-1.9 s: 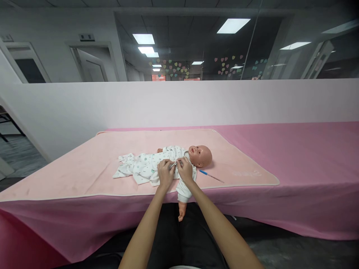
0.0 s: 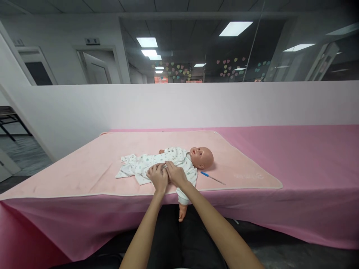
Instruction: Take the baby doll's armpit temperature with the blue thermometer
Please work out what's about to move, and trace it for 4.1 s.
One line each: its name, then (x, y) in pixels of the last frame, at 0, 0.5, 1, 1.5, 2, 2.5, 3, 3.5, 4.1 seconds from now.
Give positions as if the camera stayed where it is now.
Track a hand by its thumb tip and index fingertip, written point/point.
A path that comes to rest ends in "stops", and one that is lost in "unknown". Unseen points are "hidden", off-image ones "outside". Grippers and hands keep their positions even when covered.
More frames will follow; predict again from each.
left hand: (163, 168)/(165, 165) (165, 168)/(166, 166) (165, 169)/(166, 167) (159, 169)/(159, 168) (165, 168)/(166, 166) (161, 168)/(160, 164) (150, 169)/(149, 167) (151, 169)/(152, 167) (151, 170)/(152, 168)
right hand: (168, 169)/(164, 165) (170, 165)/(168, 165) (169, 165)/(168, 165) (170, 164)/(168, 165) (171, 164)/(169, 165) (172, 163)/(170, 163) (184, 166)/(179, 163) (224, 182)/(223, 182) (211, 164)/(212, 166)

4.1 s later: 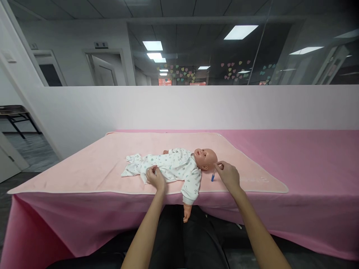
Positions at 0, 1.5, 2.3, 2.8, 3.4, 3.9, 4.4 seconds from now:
blue-capped thermometer: (214, 173) (210, 165) (213, 169) (214, 166) (223, 160) (224, 158) (210, 167)
right hand: (215, 165)/(216, 168) (220, 165)/(216, 164) (222, 160)/(221, 159) (218, 161)/(217, 161) (218, 161)/(217, 161) (218, 159)/(216, 159) (216, 163)/(215, 162)

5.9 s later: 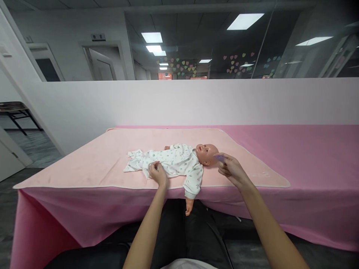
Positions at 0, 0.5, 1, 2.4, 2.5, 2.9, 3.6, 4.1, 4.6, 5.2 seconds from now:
blue-capped thermometer: (221, 160) (208, 165) (210, 168) (208, 164) (207, 167) (211, 166) (209, 167) (207, 169) (223, 167) (220, 165)

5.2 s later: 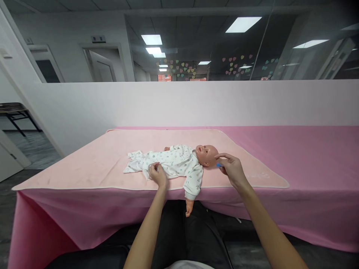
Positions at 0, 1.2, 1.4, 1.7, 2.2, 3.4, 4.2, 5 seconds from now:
blue-capped thermometer: (220, 166) (214, 170) (216, 172) (217, 169) (218, 175) (213, 175) stops
left hand: (159, 166)/(159, 164) (158, 166)/(159, 164) (158, 166)/(159, 164) (158, 166)/(159, 164) (158, 166)/(159, 164) (191, 160)/(192, 157) (188, 158)/(188, 156) (189, 158)/(189, 159)
right hand: (218, 160)/(215, 159) (225, 158)/(224, 158) (223, 158)/(222, 159) (230, 159)/(227, 158) (217, 167)/(218, 169) (193, 157)/(187, 152) (192, 160)/(189, 154) (193, 158)/(191, 156)

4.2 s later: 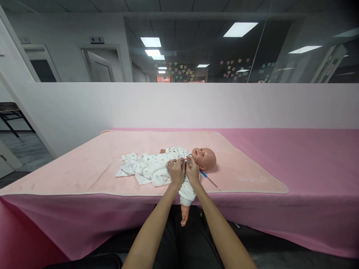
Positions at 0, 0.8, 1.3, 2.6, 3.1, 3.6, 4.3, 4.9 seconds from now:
left hand: (184, 162)/(184, 160) (185, 162)/(185, 163) (179, 163)/(180, 160) (174, 163)/(175, 163) (173, 163)/(175, 162) (173, 163)/(175, 163) (174, 163)/(176, 163) (176, 166)/(177, 163)
right hand: (189, 164)/(186, 157) (189, 162)/(187, 160) (191, 161)/(189, 159) (178, 165)/(176, 162) (178, 164)/(175, 161) (178, 165)/(174, 163) stops

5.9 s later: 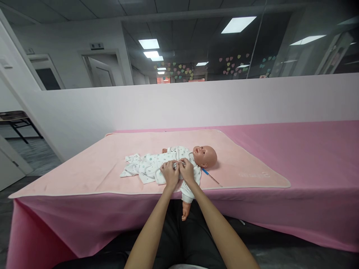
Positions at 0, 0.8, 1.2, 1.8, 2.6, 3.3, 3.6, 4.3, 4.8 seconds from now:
left hand: (177, 163)/(178, 163) (177, 163)/(178, 163) (169, 166)/(171, 162) (168, 168)/(171, 167) (168, 169)/(170, 169) stops
right hand: (181, 162)/(179, 162) (181, 163)/(179, 162) (183, 162)/(181, 161) (173, 170)/(169, 165) (172, 169)/(169, 167) (171, 167)/(169, 168) (172, 170)/(169, 167) (171, 168)/(169, 167) (173, 167)/(170, 167)

